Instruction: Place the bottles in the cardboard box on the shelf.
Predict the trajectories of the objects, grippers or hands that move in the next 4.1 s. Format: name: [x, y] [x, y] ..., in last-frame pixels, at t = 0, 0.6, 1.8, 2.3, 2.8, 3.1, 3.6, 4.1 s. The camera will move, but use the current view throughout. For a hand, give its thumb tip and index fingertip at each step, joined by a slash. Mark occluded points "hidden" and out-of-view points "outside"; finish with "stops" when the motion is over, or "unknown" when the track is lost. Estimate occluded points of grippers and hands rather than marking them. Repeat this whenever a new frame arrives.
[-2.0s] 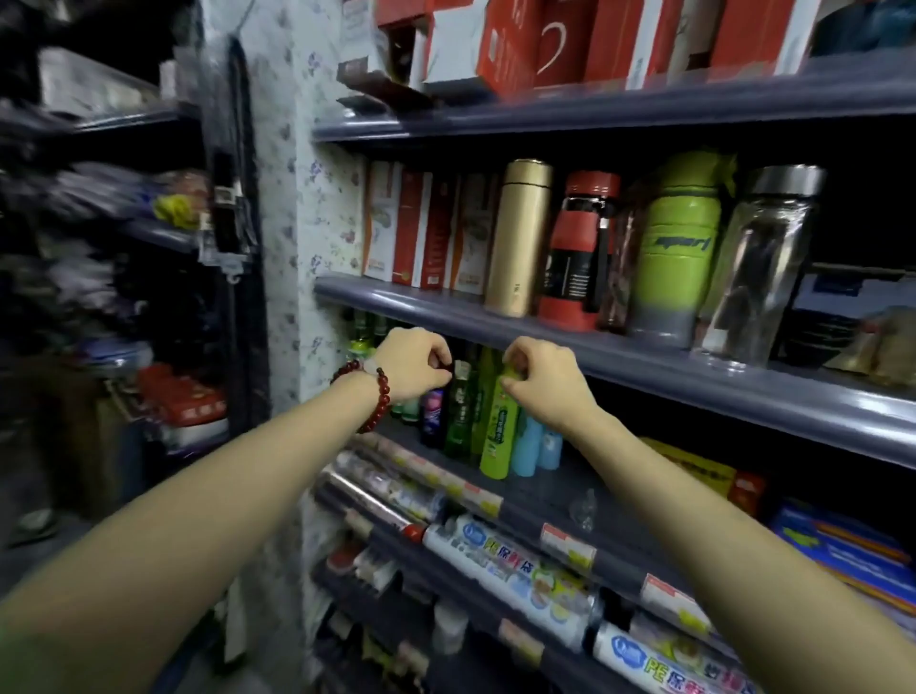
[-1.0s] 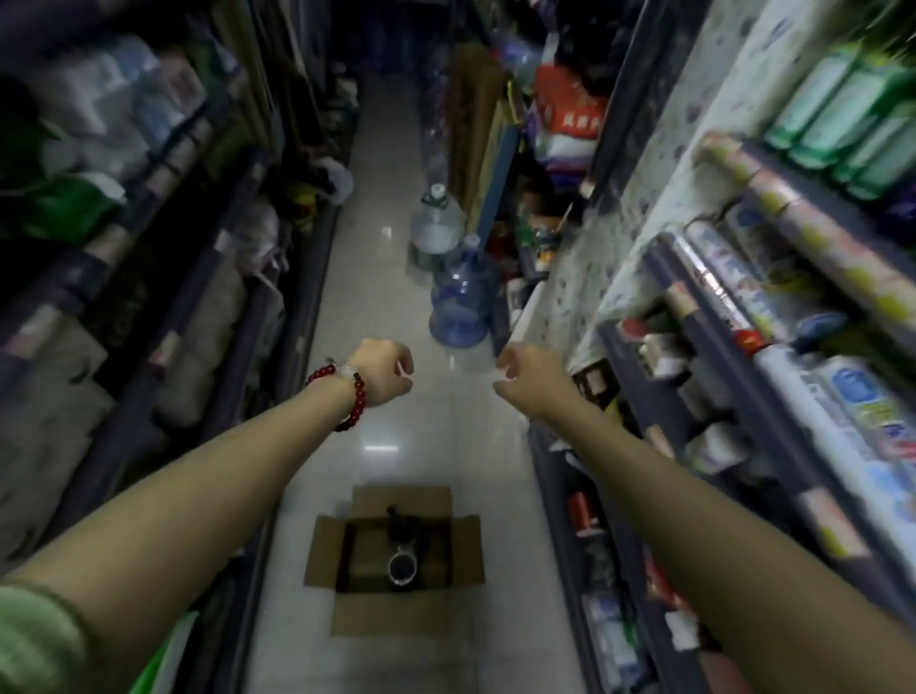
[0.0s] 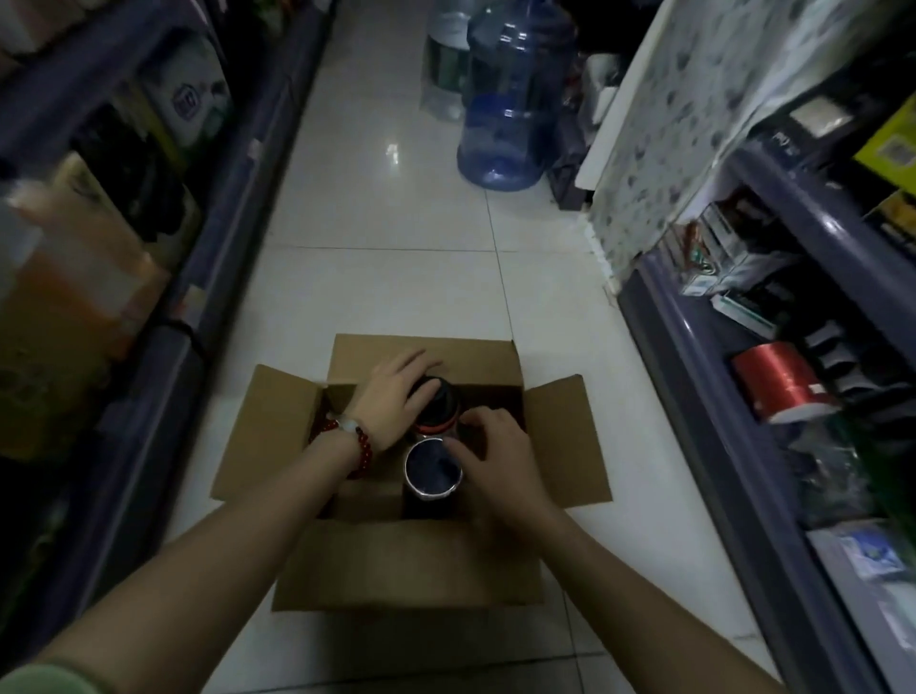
clear leaf-print bottle with orange and black lid: [434, 411] [390, 413] [399, 139] hidden hidden hidden hidden hidden
dark navy thermos: [432, 479] [416, 472] [560, 203] hidden hidden hidden hidden hidden
left hand: [440, 380]/[440, 358] [422, 401]/[410, 361] [435, 153]/[408, 122] unknown
right hand: [445, 437]/[456, 420] [374, 482]/[418, 421] [522, 188]/[595, 127] unknown

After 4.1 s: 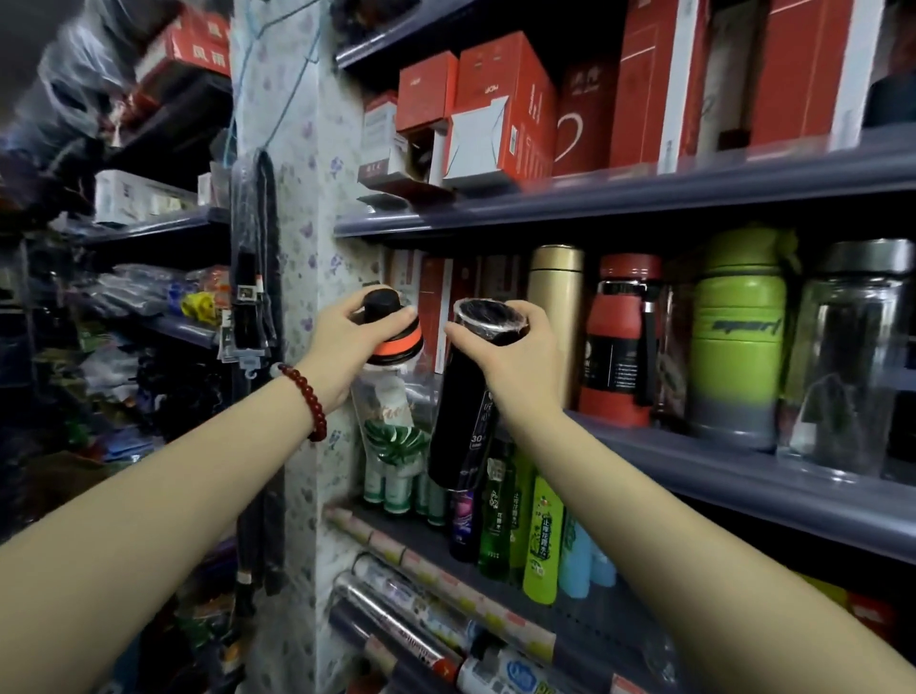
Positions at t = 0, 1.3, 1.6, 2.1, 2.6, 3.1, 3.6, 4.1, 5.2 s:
clear leaf-print bottle with orange and black lid: [394, 393] [417, 308] [426, 312] [434, 315] [425, 313] [398, 313] stops
dark navy thermos: [469, 396] [462, 316] [477, 322] [476, 322] [478, 320] [446, 318] [438, 317] stops
left hand: [414, 311]/[404, 294] [437, 256]/[442, 238] [441, 246]/[449, 228] [442, 264]/[426, 255] [440, 337]/[424, 293] [410, 346]/[396, 297] [402, 355]/[401, 305] [402, 356]/[398, 319] [477, 361]/[470, 367]
right hand: [446, 324]/[495, 306] [440, 255]/[488, 237] [455, 267]/[505, 248] [452, 295]/[496, 266] [446, 342]/[492, 332] [415, 338]/[464, 325] [409, 339]/[454, 327] [409, 342]/[454, 345] [501, 371]/[512, 370]

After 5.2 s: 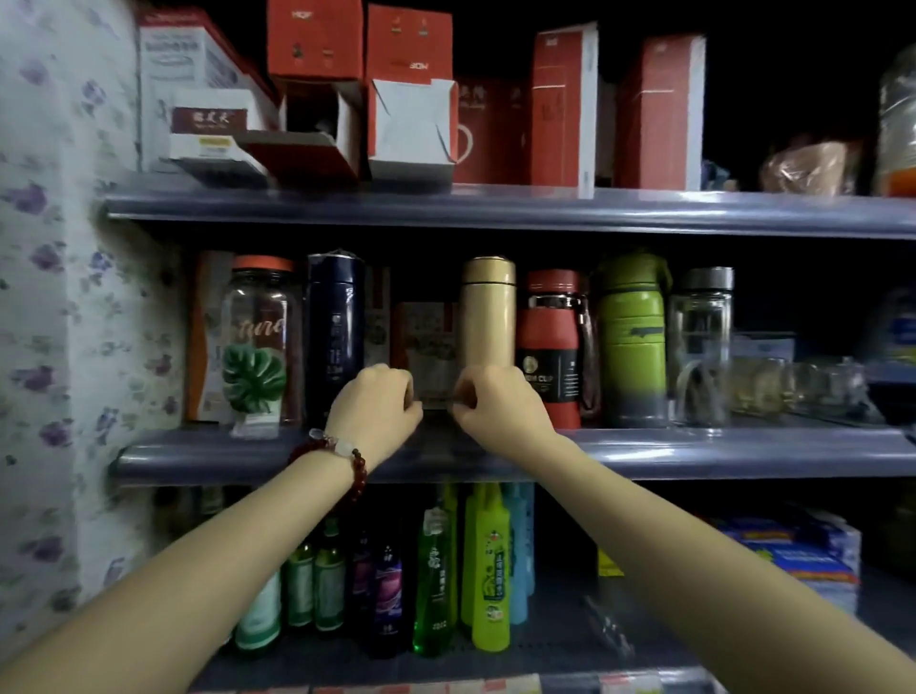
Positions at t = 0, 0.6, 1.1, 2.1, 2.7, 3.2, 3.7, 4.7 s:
gold thermos: [487, 336] [487, 342] [488, 346] [436, 345] [409, 344] stops
red bottle with black label: [551, 348] [550, 348] [549, 350] [507, 349] [476, 348] stops
left hand: [420, 395]/[407, 403] [526, 395]/[449, 361] [514, 411]/[462, 374] [469, 414]/[410, 370] [440, 414]/[375, 371] [434, 416]/[375, 386] [428, 413]/[380, 398] [602, 375]/[586, 377]
right hand: [456, 401]/[460, 398] [539, 393]/[581, 372] [518, 399]/[570, 369] [482, 394]/[521, 360] [448, 391]/[490, 360] [451, 394]/[495, 364] [457, 408]/[503, 386] [670, 411]/[659, 401]

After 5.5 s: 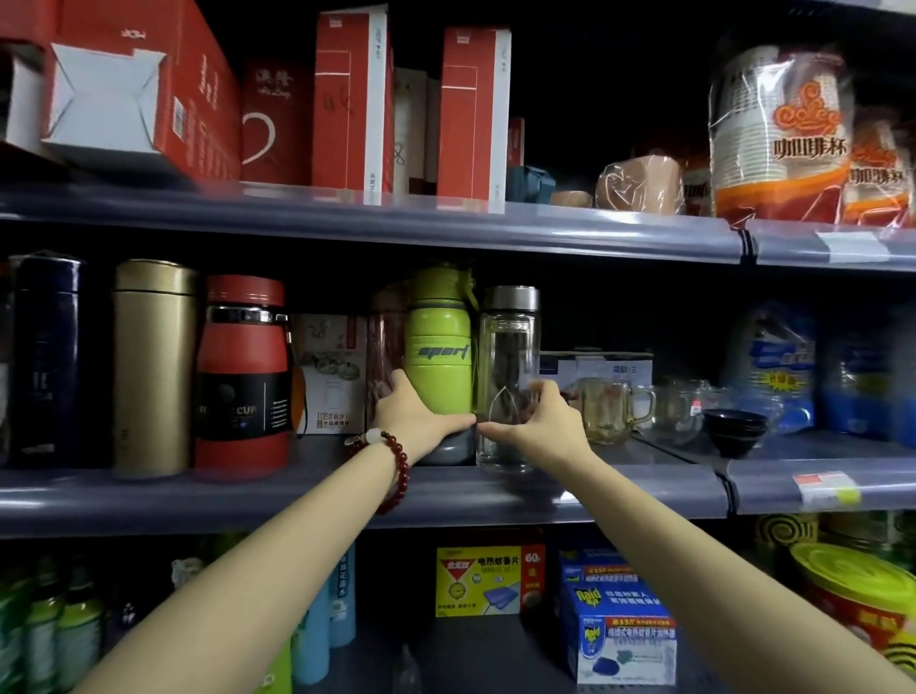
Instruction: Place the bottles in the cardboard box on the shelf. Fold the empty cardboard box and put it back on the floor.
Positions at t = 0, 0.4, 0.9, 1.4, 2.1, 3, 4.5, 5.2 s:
lime green sport bottle: [439, 363] [399, 363] [357, 364] [345, 362] [342, 364] [339, 363] [299, 377] hidden
clear glass bottle with silver lid: [508, 375] [481, 377] [433, 378] [420, 378] [439, 378] [421, 378] [366, 448] hidden
left hand: [477, 415]/[413, 381] [422, 421]/[384, 377] [387, 423]/[350, 379] [375, 425]/[333, 383] [369, 425]/[331, 386] [369, 436]/[315, 404] outside unknown
right hand: [477, 421]/[526, 382] [451, 421]/[495, 383] [406, 425]/[446, 385] [378, 423]/[440, 388] [406, 422]/[459, 390] [389, 432]/[442, 396] outside unknown

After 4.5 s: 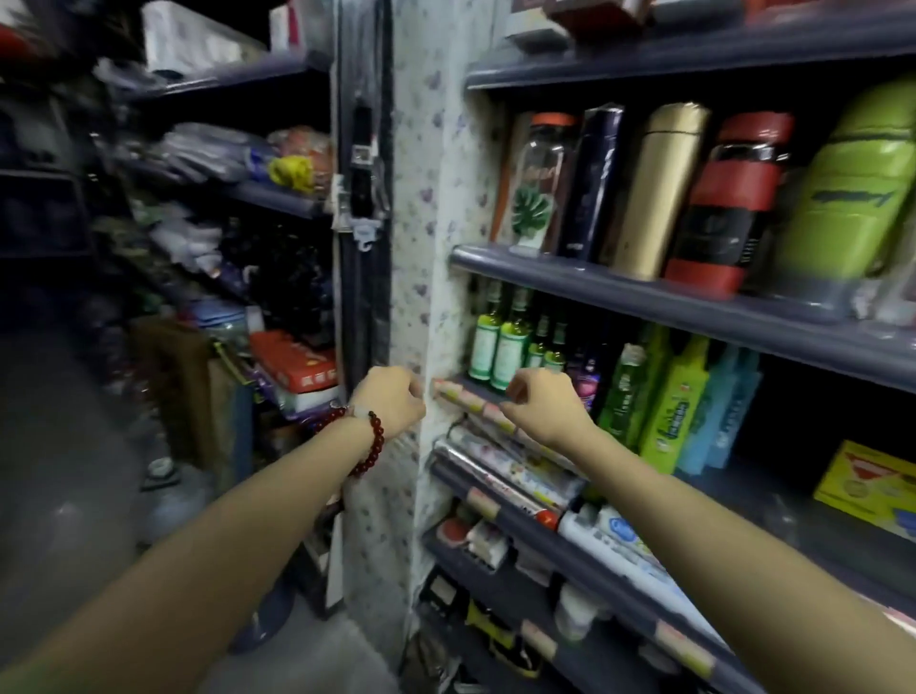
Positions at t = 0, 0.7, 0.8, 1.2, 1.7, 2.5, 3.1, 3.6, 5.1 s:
left hand: [420, 401]/[419, 397] [170, 637]/[146, 631] [137, 686]/[114, 677] outside outside outside outside outside outside
right hand: [494, 401]/[507, 399] [266, 578]/[280, 574] [251, 613]/[262, 607] outside outside outside outside outside outside

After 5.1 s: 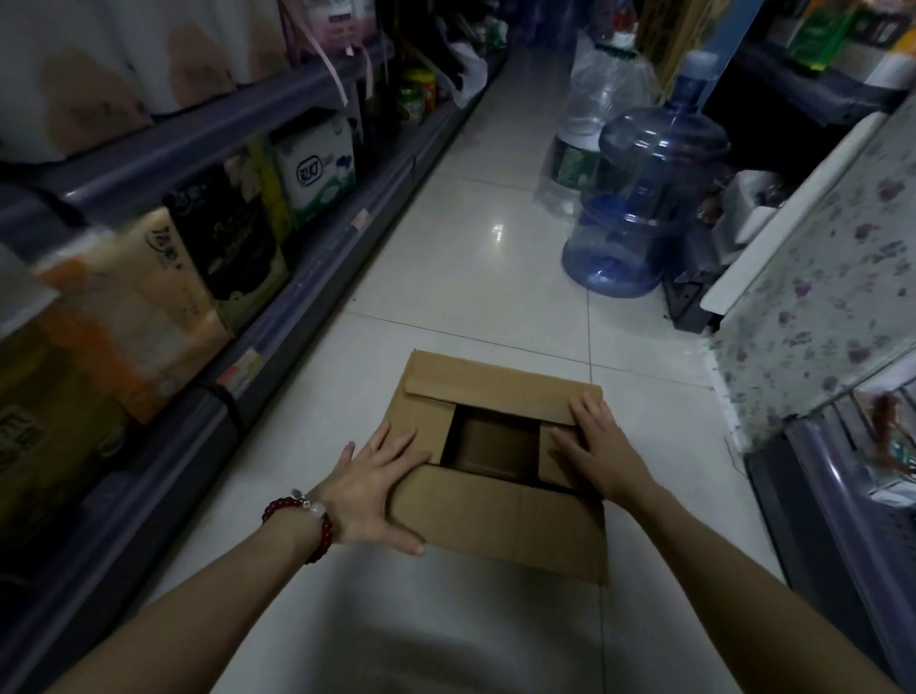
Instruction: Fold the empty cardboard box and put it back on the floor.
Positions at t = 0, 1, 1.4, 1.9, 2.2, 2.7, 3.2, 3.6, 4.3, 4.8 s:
brown cardboard box: [490, 465] [499, 445] [493, 437] [558, 276] outside hidden hidden outside outside outside
left hand: [427, 553]/[431, 448] [456, 392]/[444, 368] [444, 396]/[435, 369] [475, 233]/[456, 208] outside unknown
right hand: [553, 429]/[574, 397] [550, 441]/[570, 408] [558, 433]/[573, 401] [663, 255]/[674, 225] outside unknown

